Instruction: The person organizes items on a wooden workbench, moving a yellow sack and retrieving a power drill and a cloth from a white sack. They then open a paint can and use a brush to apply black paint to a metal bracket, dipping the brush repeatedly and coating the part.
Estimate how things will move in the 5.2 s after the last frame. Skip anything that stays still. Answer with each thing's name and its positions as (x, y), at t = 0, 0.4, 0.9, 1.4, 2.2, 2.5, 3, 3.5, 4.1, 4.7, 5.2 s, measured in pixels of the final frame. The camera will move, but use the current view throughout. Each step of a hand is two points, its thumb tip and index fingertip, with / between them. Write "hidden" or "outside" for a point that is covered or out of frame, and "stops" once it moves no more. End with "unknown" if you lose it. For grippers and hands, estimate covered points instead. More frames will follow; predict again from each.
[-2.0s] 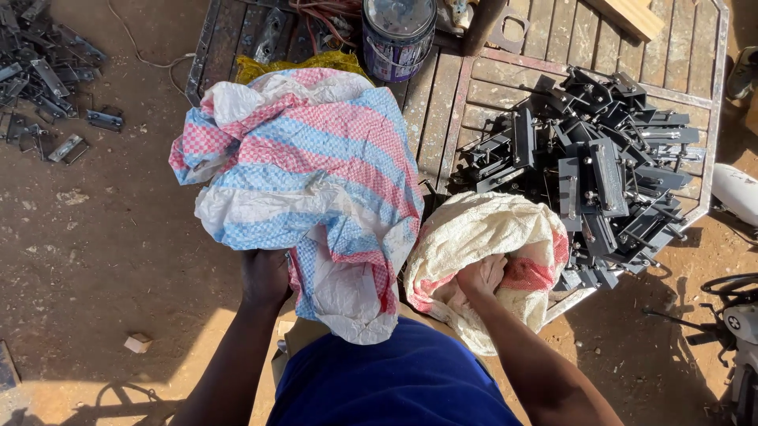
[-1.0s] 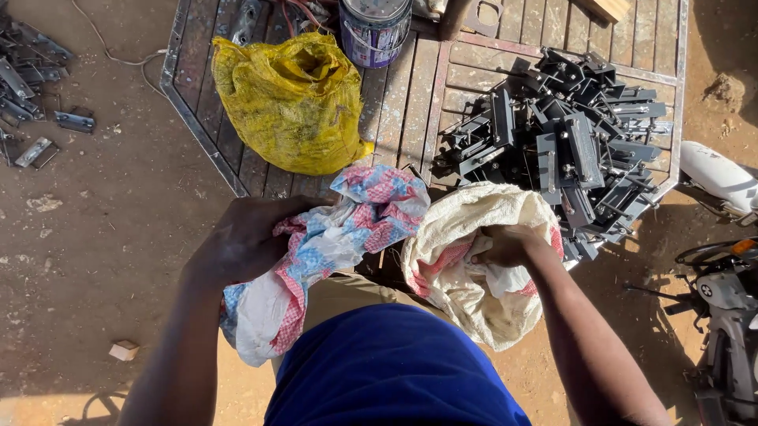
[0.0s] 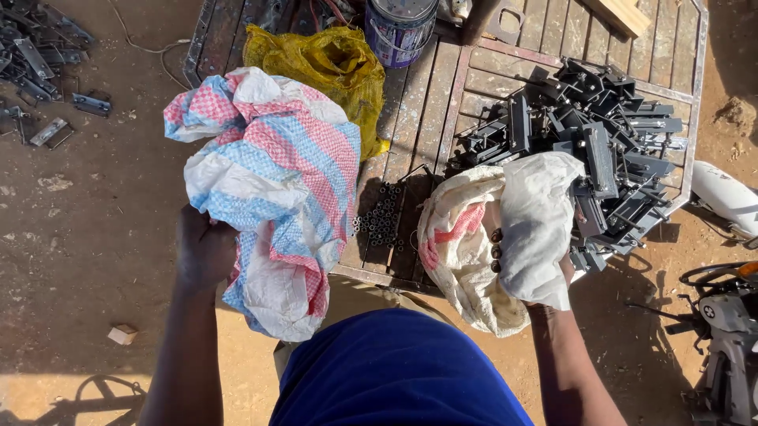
red and blue striped sack: (278, 195) (251, 201) (174, 151) (111, 89) (127, 84) (127, 58) (306, 152) (380, 255) (414, 172) (495, 15) (442, 56)
white sack with red stripe: (476, 248) (476, 248) (476, 248) (476, 248) (476, 248) (476, 248) (497, 260) (523, 248) (653, 265) (636, 333) (617, 342)
white cloth: (537, 225) (491, 183) outside (299, 27) (286, 19) (295, 20) stops
left hand: (230, 221)/(235, 221) (225, 234)/(227, 220) (176, 205)/(176, 204) (153, 177)/(179, 157) (162, 165)/(184, 155) (171, 148)/(206, 145) (289, 198)/(298, 185) (318, 248)/(351, 234) (365, 174)/(374, 155) outside (418, 107)/(417, 114)
right hand: (544, 248)/(529, 249) (481, 203)/(481, 183) (346, 8)/outside (270, 30)/(309, 14) (270, 10)/(301, 1) outside (546, 204)/(558, 209) (618, 273)/(624, 254) outside outside (708, 370)/(699, 365)

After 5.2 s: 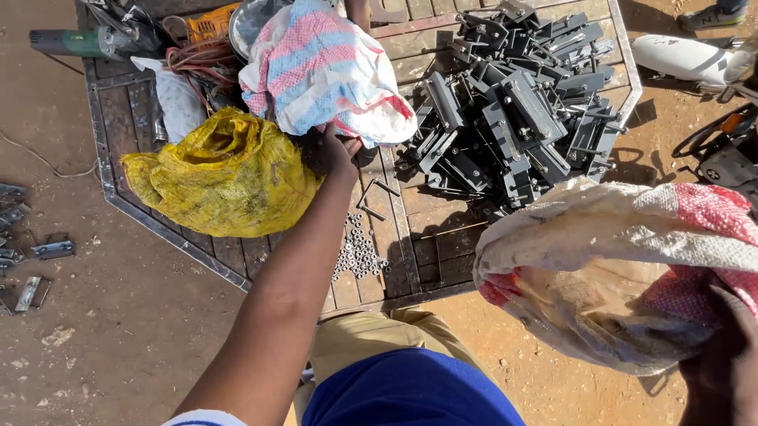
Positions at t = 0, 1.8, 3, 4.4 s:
red and blue striped sack: (326, 73) (336, 121) stops
white sack with red stripe: (616, 270) hidden (481, 106) (481, 106)
bunch of bent metal rods: (375, 198) (393, 243) (379, 229) (318, 105)
left hand: (331, 127)/(335, 132) (395, 237)/(387, 241) (381, 240)/(380, 242) (263, 44)/outside

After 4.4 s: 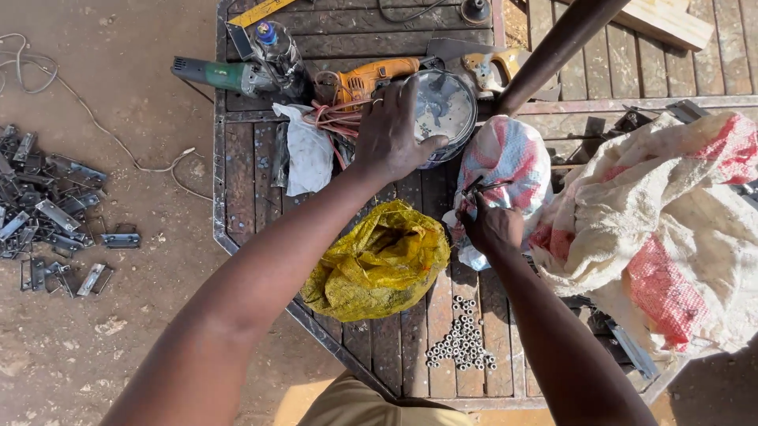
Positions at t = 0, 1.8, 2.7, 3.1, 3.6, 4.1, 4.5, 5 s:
purple paint can: (436, 121) (603, 305) outside (397, 413) stops
round paint can lid: (437, 109) (586, 286) (411, 422) (396, 407) stops
bunch of bent metal rods: (471, 199) (529, 345) (545, 363) (550, 374) stops
left hand: (444, 142)/(413, 80) (566, 310)/(544, 197) outside/(397, 374) (419, 421)/(381, 366) stops
right hand: (460, 217)/(477, 196) (518, 331)/(512, 343) (545, 359)/(537, 339) (509, 364)/(510, 357) (484, 316)/(481, 301) (486, 309)/(485, 290) (479, 327)/(476, 308) (469, 336)/(465, 309)

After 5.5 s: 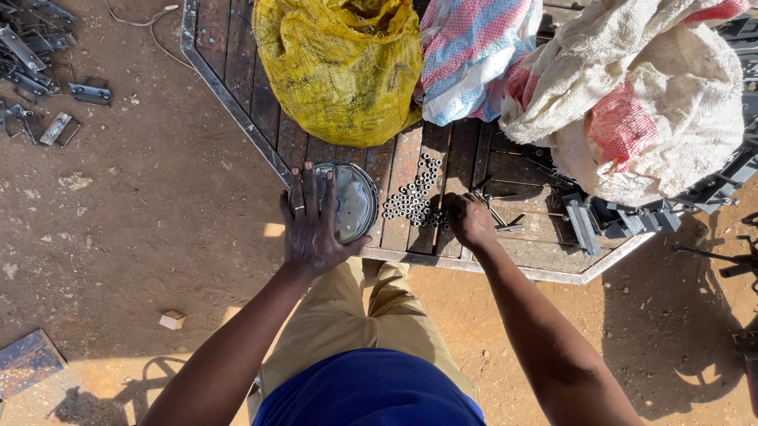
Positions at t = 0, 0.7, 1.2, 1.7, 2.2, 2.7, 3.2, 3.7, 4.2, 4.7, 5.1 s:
right hand: (442, 217)/(442, 213) (434, 214)/(433, 211) (428, 236)/(433, 229) (430, 232)/(430, 220) (455, 227)/(446, 209) (445, 231)/(445, 212) (448, 235)/(449, 220) (438, 227)/(442, 214) stops

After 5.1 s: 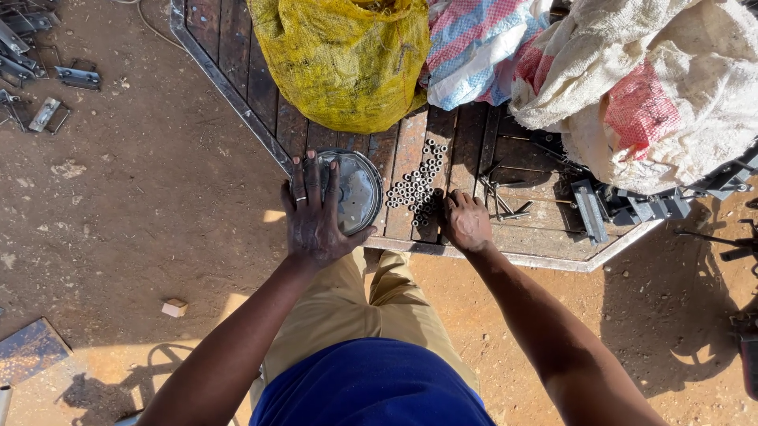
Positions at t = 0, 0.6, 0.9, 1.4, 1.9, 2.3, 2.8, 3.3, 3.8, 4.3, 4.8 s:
right hand: (445, 214)/(444, 205) (482, 221)/(464, 202) (467, 218)/(453, 192) (432, 214)/(427, 198) (452, 230)/(450, 217) (447, 218)/(439, 202) (473, 194)/(460, 202) (450, 213)/(464, 195) (451, 210)/(453, 192) (469, 205)/(480, 200) (395, 213)/(403, 201)

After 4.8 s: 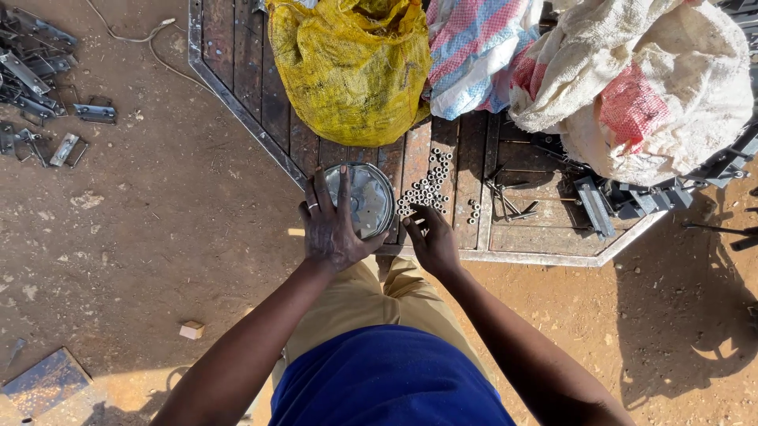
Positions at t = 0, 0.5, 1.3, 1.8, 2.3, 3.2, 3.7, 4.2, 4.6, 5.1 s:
round paint can lid: (359, 201) (301, 184) (300, 156) stops
long metal bracket: hidden outside outside outside outside outside outside outside outside (305, 134)
left hand: (386, 237)/(343, 168) (303, 193)/(304, 148) (265, 158)/(281, 163) (274, 175)/(276, 188) (282, 229)/(290, 238) (282, 160)/(288, 165) (269, 46)/(264, 42) outside/(251, 2) (185, 9)/(185, 5) (258, 166)/(257, 153)
right hand: (405, 218)/(411, 206) (393, 220)/(389, 208) (388, 238)/(389, 239) (452, 227)/(449, 230) (506, 217)/(517, 211) (458, 181)/(465, 171) (380, 106)/(385, 103) (373, 98)/(380, 99) (359, 74)/(363, 81) (353, 115)/(348, 87)

